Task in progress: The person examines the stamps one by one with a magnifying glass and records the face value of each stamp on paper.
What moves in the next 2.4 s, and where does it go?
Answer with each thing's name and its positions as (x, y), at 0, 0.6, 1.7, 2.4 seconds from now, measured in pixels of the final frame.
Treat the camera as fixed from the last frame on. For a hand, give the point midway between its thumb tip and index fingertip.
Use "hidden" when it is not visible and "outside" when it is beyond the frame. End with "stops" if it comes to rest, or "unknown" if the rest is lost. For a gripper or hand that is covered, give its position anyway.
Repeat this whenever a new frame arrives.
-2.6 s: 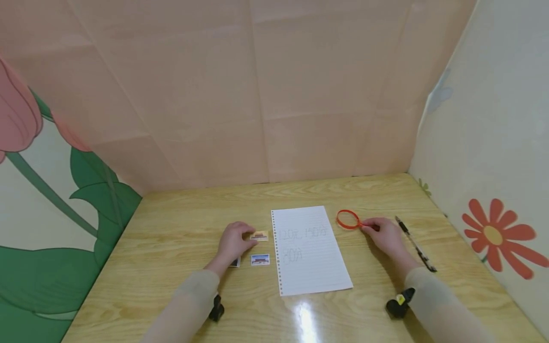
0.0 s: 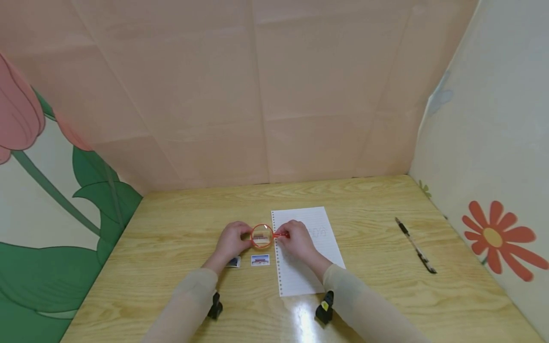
red magnifying glass: (269, 236) (270, 236) (355, 219) (363, 220)
right hand: (288, 238) (289, 238) (372, 224) (382, 226)

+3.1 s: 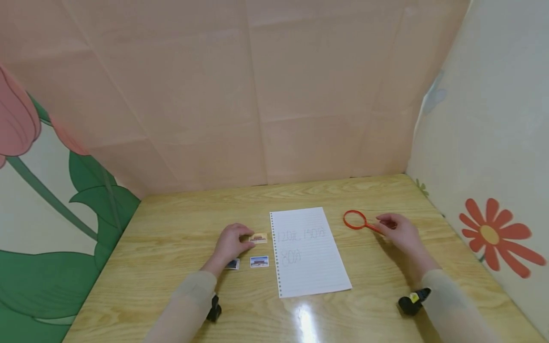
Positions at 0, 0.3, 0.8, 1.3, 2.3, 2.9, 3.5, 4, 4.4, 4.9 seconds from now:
black and clear pen: hidden (416, 248) (416, 248) (416, 248) (413, 245) (416, 246) (399, 248) (372, 250) (365, 242) (347, 234)

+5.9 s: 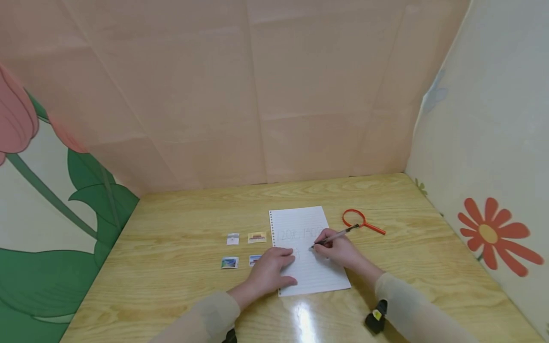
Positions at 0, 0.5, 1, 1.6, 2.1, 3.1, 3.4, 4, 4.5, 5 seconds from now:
right hand: (326, 246) (325, 248) (327, 252) (329, 251) (328, 252) (333, 249) (332, 254) (331, 247) (338, 245) (337, 246)

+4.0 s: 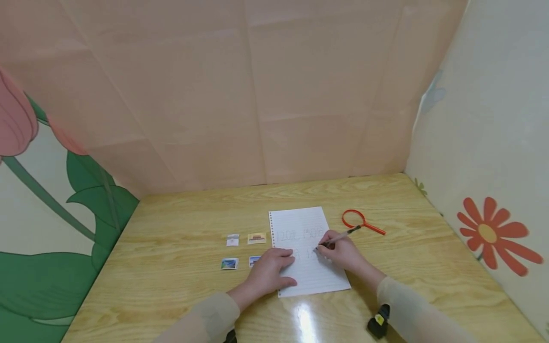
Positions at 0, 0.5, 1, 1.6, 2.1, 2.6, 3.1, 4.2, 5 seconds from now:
black and clear pen: (338, 237) (346, 236) (345, 236) (348, 239) (346, 235) (352, 235) stops
right hand: (331, 248) (338, 245) (337, 246) (339, 251) (338, 245) (343, 244) stops

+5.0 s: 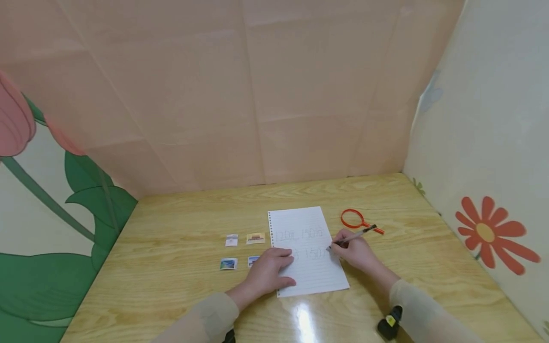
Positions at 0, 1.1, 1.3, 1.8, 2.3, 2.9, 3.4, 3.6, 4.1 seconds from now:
black and clear pen: (352, 236) (362, 240) (368, 240) (373, 255) (368, 253) (401, 237) (407, 232) (407, 234) (405, 237)
right hand: (344, 246) (349, 244) (353, 242) (362, 238) (369, 230) (400, 220) (409, 218) (407, 220) (406, 225)

